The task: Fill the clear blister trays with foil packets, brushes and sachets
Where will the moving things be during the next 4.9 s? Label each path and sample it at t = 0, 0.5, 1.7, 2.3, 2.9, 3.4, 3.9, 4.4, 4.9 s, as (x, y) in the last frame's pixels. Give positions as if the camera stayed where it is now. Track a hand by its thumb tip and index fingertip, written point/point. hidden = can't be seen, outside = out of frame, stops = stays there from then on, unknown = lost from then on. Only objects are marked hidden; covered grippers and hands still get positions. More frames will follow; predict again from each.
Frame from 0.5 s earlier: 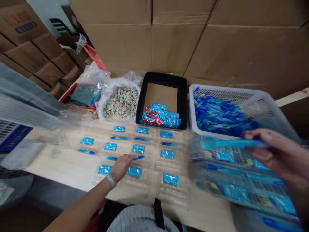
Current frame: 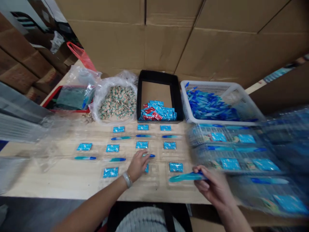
blue and teal brush: (148, 156) (151, 183) (119, 190) (116, 186) stops
blue and teal brush: (187, 177) (176, 158) (173, 157) stops
blue and teal brush: hidden hidden hidden (189, 132) (148, 181) (147, 180) (144, 182) stops
blue and teal brush: hidden hidden hidden (203, 138) (194, 182) (185, 182) (181, 183) stops
left hand: (149, 162)/(151, 160) (148, 187)/(151, 182) (114, 198)/(120, 187) (166, 171)/(165, 161) (147, 188)/(153, 182) (145, 189)/(150, 181) (134, 192)/(135, 178) (108, 196)/(117, 184) (95, 172)/(96, 159)
right hand: (199, 170)/(196, 170) (184, 159)/(182, 158) (194, 112)/(196, 115) (189, 161)/(188, 159) (193, 181)/(189, 181) (193, 192)/(192, 190) (186, 195)/(181, 186) (151, 192)/(144, 185) (130, 175)/(126, 170)

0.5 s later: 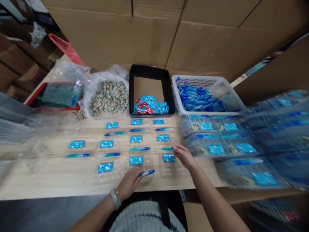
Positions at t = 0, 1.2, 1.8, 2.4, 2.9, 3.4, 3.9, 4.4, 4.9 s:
blue and teal brush: (145, 174) (115, 184) (112, 180) (112, 180) (112, 180) (112, 180) (112, 180) (112, 180) hidden
blue and teal brush: hidden hidden (179, 123) (144, 174) (142, 172) (140, 174) (140, 174) (140, 174) hidden
blue and teal brush: hidden hidden (191, 127) (185, 169) (178, 171) (174, 172) (176, 172) (176, 172) hidden
left hand: (142, 177)/(145, 172) (110, 190)/(115, 180) (157, 159)/(157, 150) (142, 178)/(147, 173) (139, 180)/(144, 172) (129, 183)/(129, 170) (103, 189)/(112, 178) (89, 168)/(89, 156) (83, 152)/(80, 141)
right hand: (175, 148)/(174, 148) (185, 105)/(187, 108) (178, 147)/(177, 146) (184, 168)/(181, 168) (184, 178)/(184, 177) (178, 182)/(174, 174) (146, 182)/(139, 176) (125, 168)/(120, 163) (108, 155)/(104, 148)

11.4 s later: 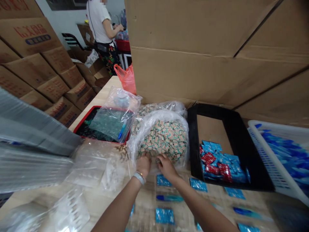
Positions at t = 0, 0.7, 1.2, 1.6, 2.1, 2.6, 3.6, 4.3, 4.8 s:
left hand: (149, 158)/(150, 156) (152, 161)/(157, 158) (154, 156)/(155, 154) (156, 155)/(157, 153) (156, 155)/(157, 156) (161, 155)/(162, 153) (151, 162)/(157, 153) (154, 164)/(159, 158) (154, 164)/(160, 163)
right hand: (161, 163)/(155, 159) (159, 163)/(154, 158) (162, 164)/(158, 160) (163, 164)/(158, 161) (167, 162)/(162, 159) (168, 163)/(163, 160) (162, 164)/(158, 161) (163, 165)/(159, 163) (162, 167)/(158, 166)

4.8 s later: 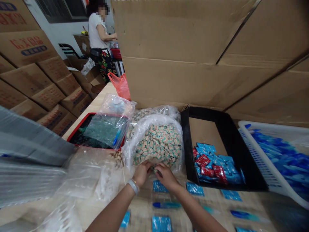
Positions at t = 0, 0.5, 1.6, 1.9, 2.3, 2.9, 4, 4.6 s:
left hand: (150, 170)/(155, 168) (146, 163)/(148, 161) (145, 165)/(150, 162) (146, 165)/(151, 160) (147, 164)/(150, 161) (146, 165)/(150, 158) (148, 166)/(151, 164) (151, 166)/(153, 162)
right hand: (157, 173)/(153, 172) (159, 170)/(155, 170) (154, 170)/(148, 170) (154, 170)/(148, 169) (155, 170)/(151, 168) (154, 169)/(151, 166) (155, 171)/(151, 169) (158, 169)/(155, 167)

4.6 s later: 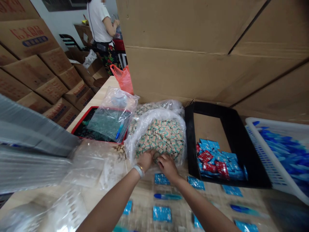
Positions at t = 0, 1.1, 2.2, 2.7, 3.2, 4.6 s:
small beige and green sachet: (156, 158) (175, 210) (182, 188) (178, 182) (178, 185) hidden
left hand: (153, 160)/(155, 156) (141, 217)/(143, 214) (140, 216)/(142, 216) (139, 214)/(143, 213) (134, 222)/(140, 212) (147, 180)/(149, 173)
right hand: (160, 162)/(157, 161) (173, 210)/(170, 204) (183, 187)/(178, 182) (181, 181)/(177, 177) (166, 209)/(163, 205) (165, 175)/(165, 177)

